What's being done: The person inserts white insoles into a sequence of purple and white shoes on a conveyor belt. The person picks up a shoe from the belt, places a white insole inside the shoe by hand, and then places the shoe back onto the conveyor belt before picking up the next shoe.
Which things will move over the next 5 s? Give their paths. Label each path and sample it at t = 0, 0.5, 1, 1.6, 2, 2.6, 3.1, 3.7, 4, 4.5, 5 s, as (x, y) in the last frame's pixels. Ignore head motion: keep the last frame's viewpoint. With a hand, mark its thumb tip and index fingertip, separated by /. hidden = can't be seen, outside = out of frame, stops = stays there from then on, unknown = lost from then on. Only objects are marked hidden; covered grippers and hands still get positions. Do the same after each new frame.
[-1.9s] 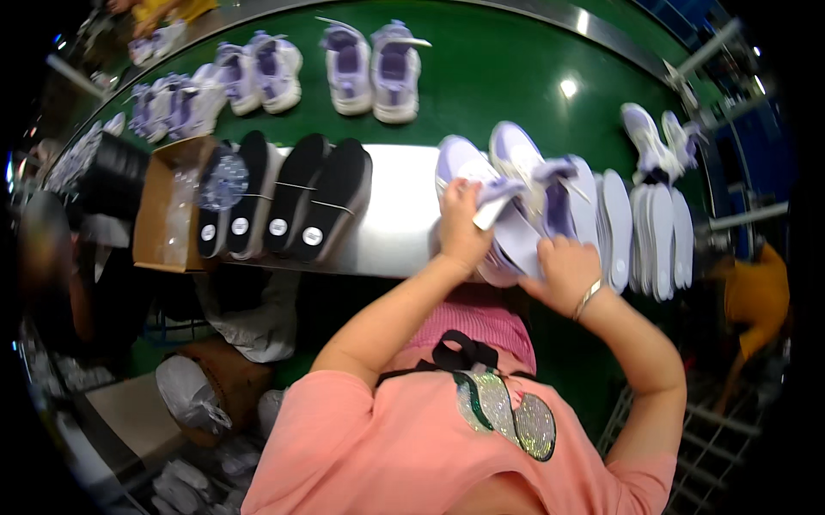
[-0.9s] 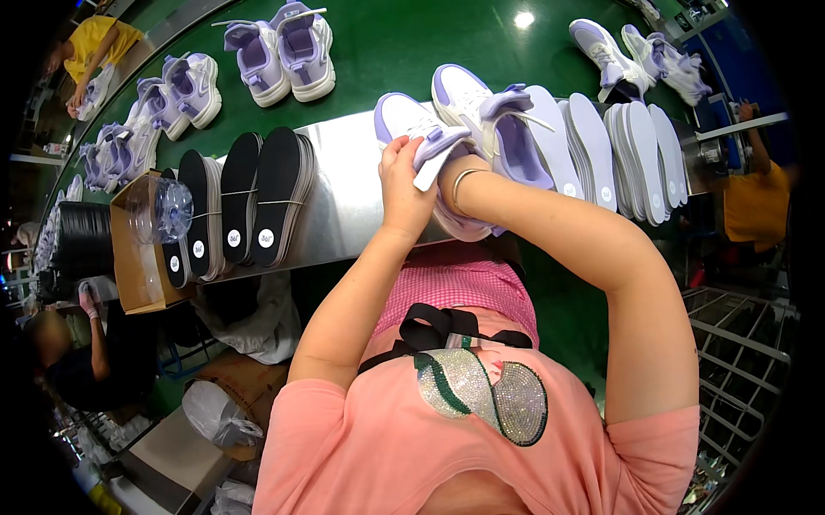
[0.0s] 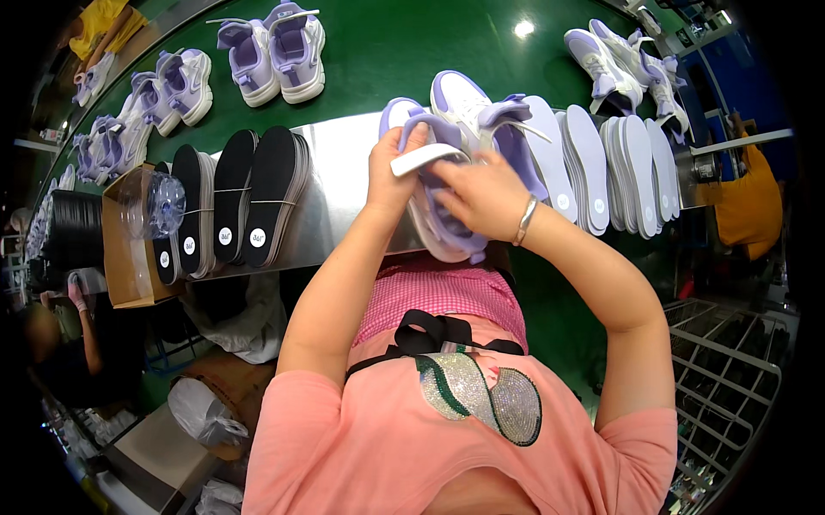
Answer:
purple and white sneaker: (427, 174) (434, 177) (406, 153) (420, 132) stops
purple and white sneaker: (487, 129) (487, 129) (487, 129) (496, 150) (497, 169) (502, 183) (500, 181) stops
white insole: (441, 206) (446, 196) (394, 179) (390, 158) stops
white insole: (588, 165) (588, 165) (588, 165) (586, 152) (584, 155) (596, 236) (544, 204) (538, 197) (535, 194) (531, 188) (526, 189)
left hand: (422, 129)/(425, 139) (430, 134)/(434, 141) (382, 132)/(382, 104) (500, 130)/(493, 84) (502, 131)/(486, 116) (506, 148)/(495, 139) (502, 160)/(491, 139) (507, 157)/(497, 141) stops
right hand: (449, 196)/(445, 181) (459, 258)/(454, 233) (469, 236)/(464, 200) (582, 177)/(599, 170) (583, 177)/(598, 171) (584, 220)/(583, 239) (568, 239)/(573, 225) (521, 212)/(525, 211) (519, 214)/(523, 213) (546, 231)/(543, 224) (548, 236)/(548, 236)

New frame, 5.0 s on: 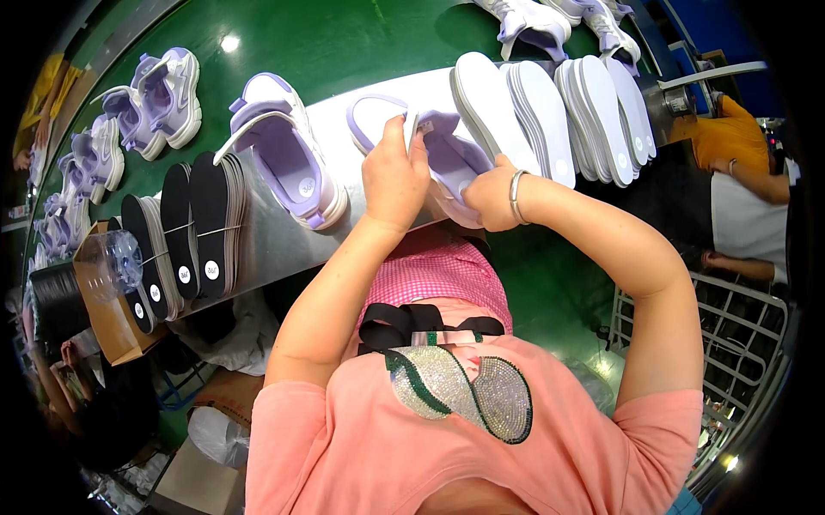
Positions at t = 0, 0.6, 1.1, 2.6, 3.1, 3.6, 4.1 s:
purple and white sneaker: (284, 151) (284, 151) (287, 135) (234, 55) stops
purple and white sneaker: (428, 154) (426, 158) (375, 143) (295, 25) stops
purple and white sneaker: (525, 22) (525, 22) (525, 22) (521, 13) outside (396, 174) (406, 173)
purple and white sneaker: (562, 8) (562, 8) (562, 8) outside outside (423, 101) (459, 110)
white insole: (293, 169) (293, 169) (296, 166) (233, 44) (233, 44) hidden hidden
white insole: (452, 167) (452, 179) (397, 165) (301, 15) (301, 15) hidden hidden
white insole: (494, 113) (494, 113) (494, 113) (494, 113) (494, 113) (494, 113) (513, 108)
left hand: (417, 136)/(406, 123) (415, 144)/(403, 132) (342, 178)/(285, 141) (373, 136)/(357, 116) (415, 111)/(358, 80) (420, 176)/(367, 139) (397, 132)/(390, 125)
right hand: (487, 217)/(488, 214) (487, 231)/(479, 216) (409, 217)/(411, 210) (555, 14)/(561, 16) outside (457, 141)/(461, 130) (501, 124)/(522, 110)

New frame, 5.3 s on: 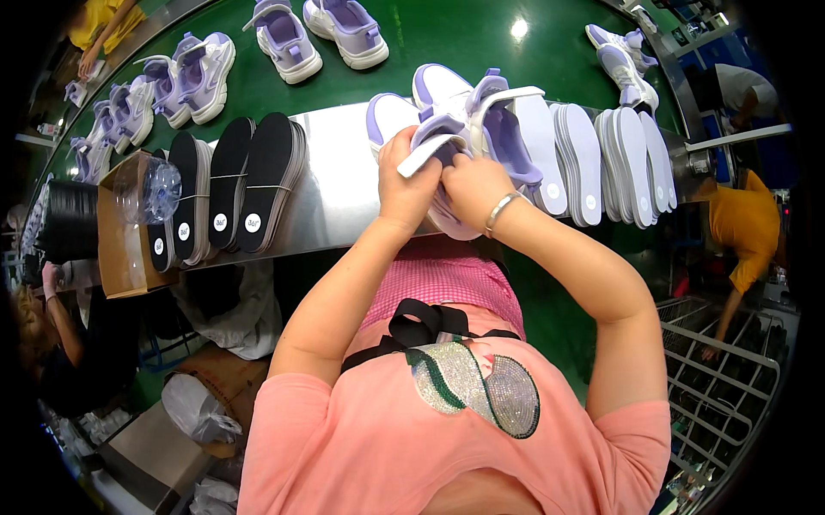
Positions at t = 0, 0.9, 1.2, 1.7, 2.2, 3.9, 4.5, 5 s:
purple and white sneaker: (415, 154) (417, 156) (419, 155) (422, 155) (416, 171) (384, 146) (380, 135) (380, 135)
purple and white sneaker: (474, 126) (474, 126) (474, 126) (474, 126) (474, 126) (474, 126) (482, 135) (475, 152)
white insole: hidden hidden hidden (457, 187) (448, 195) (394, 164) (391, 157) (391, 157)
white insole: (583, 162) (583, 162) (583, 162) (583, 162) (583, 162) (580, 158) (608, 154) (520, 195)
left hand: (431, 159)/(423, 132) (432, 163)/(423, 134) (436, 161)/(425, 131) (443, 157)/(426, 133) (412, 189)/(397, 157) (369, 128)/(352, 92) (497, 100)/(481, 81) (481, 122)/(467, 107)
right hand: (451, 192)/(457, 187) (449, 198)/(447, 191) (449, 198)/(442, 187) (481, 225)/(479, 218) (483, 176)/(467, 163) (578, 146)/(584, 139) (613, 155)/(608, 166) (511, 182)/(513, 180)

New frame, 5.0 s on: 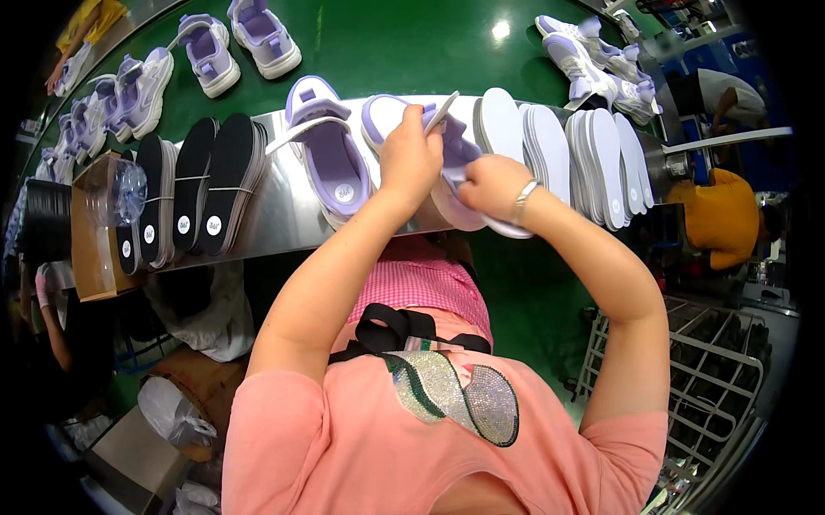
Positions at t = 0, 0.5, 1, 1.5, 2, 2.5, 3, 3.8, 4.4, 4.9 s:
purple and white sneaker: (327, 148) (327, 148) (327, 148) (327, 148) (327, 148) (314, 86) (291, 17) stops
purple and white sneaker: (432, 157) (430, 156) (427, 153) (431, 157) (426, 158) (394, 110) (352, 13) stops
purple and white sneaker: (579, 70) (579, 70) (579, 70) (579, 70) (579, 70) (579, 70) (562, 69) (532, 30) (402, 120) (402, 154)
purple and white sneaker: (572, 36) (572, 36) (572, 36) (572, 36) (572, 36) (572, 36) (572, 36) outside (452, 90) (468, 138)
white insole: (480, 203) (454, 171) (456, 173) (459, 175) (448, 178) (367, 135) (372, 25) (372, 25) hidden hidden
white insole: (503, 126) (503, 126) (503, 126) (503, 126) (503, 126) (503, 126) (503, 126) (503, 126) (503, 126) (525, 152)
left hand: (436, 126)/(421, 109) (427, 135)/(416, 120) (431, 134)/(418, 120) (436, 134)/(419, 119) (423, 155)/(405, 109) (358, 107)/(338, 74) (386, 119)/(372, 88) (392, 140)/(381, 118) (449, 164)/(375, 131) (405, 135)/(392, 118)
right hand: (469, 191)/(472, 187) (481, 204)/(486, 202) (451, 193)/(443, 178) (487, 210)/(486, 206) (476, 224)/(472, 217) (488, 132)/(488, 110) (592, 98)/(588, 73) (566, 20)/(562, 18) (460, 134)/(463, 118) (526, 149)/(536, 143)

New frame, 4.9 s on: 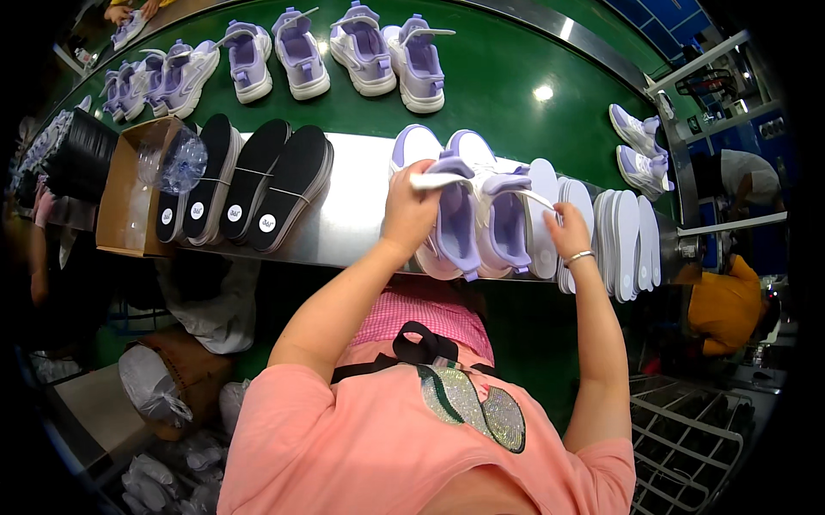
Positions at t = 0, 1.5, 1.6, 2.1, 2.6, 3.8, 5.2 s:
purple and white sneaker: (436, 200) (424, 188) (424, 187) (427, 189) (431, 191) (430, 200) (411, 173)
white insole: (543, 216) hidden hidden hidden hidden (448, 229) (420, 189)
left hand: (440, 183)/(432, 165) (432, 201)/(424, 180) (430, 200)/(421, 179) (431, 200)/(425, 181) (433, 197)/(425, 177) (419, 213)/(420, 192) (511, 195)/(504, 172)
right hand: (544, 214)/(554, 209) (440, 236)/(448, 230) (440, 242)/(451, 231) (443, 240)/(446, 237) (444, 237)/(434, 214) (462, 284)/(457, 263) (561, 244)/(582, 240)

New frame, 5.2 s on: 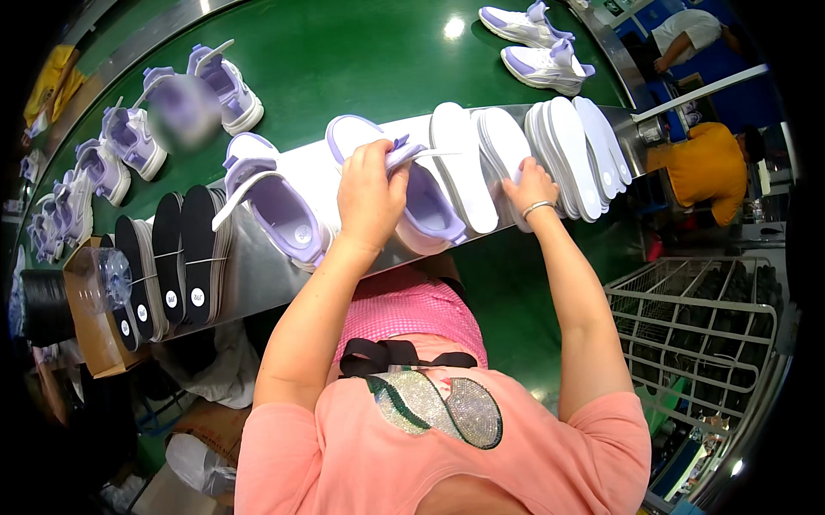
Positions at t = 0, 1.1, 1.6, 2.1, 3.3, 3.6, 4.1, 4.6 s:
purple and white sneaker: (275, 202) (275, 202) (275, 202) (275, 202) (275, 202) (275, 202) (299, 156) (267, 48)
purple and white sneaker: (402, 183) (402, 192) (401, 190) (403, 191) (407, 191) (412, 202) (363, 191) (309, 61)
white insole: (508, 152) (443, 210) hidden hidden (432, 205) (431, 222) (370, 218) (313, 55)
left hand: (405, 165)/(388, 143) (392, 173)/(377, 157) (393, 175)/(379, 159) (395, 172)/(382, 157) (390, 164)/(385, 158) (385, 176)/(367, 152) (359, 200)/(319, 199) (277, 72)/(262, 61)
right hand: (503, 183)/(526, 169) (467, 237)/(475, 219) (434, 223)/(438, 222) (437, 224)/(438, 219) (437, 246)/(440, 233) (440, 211)/(442, 195) (395, 224)/(401, 216) (543, 75)/(543, 70)

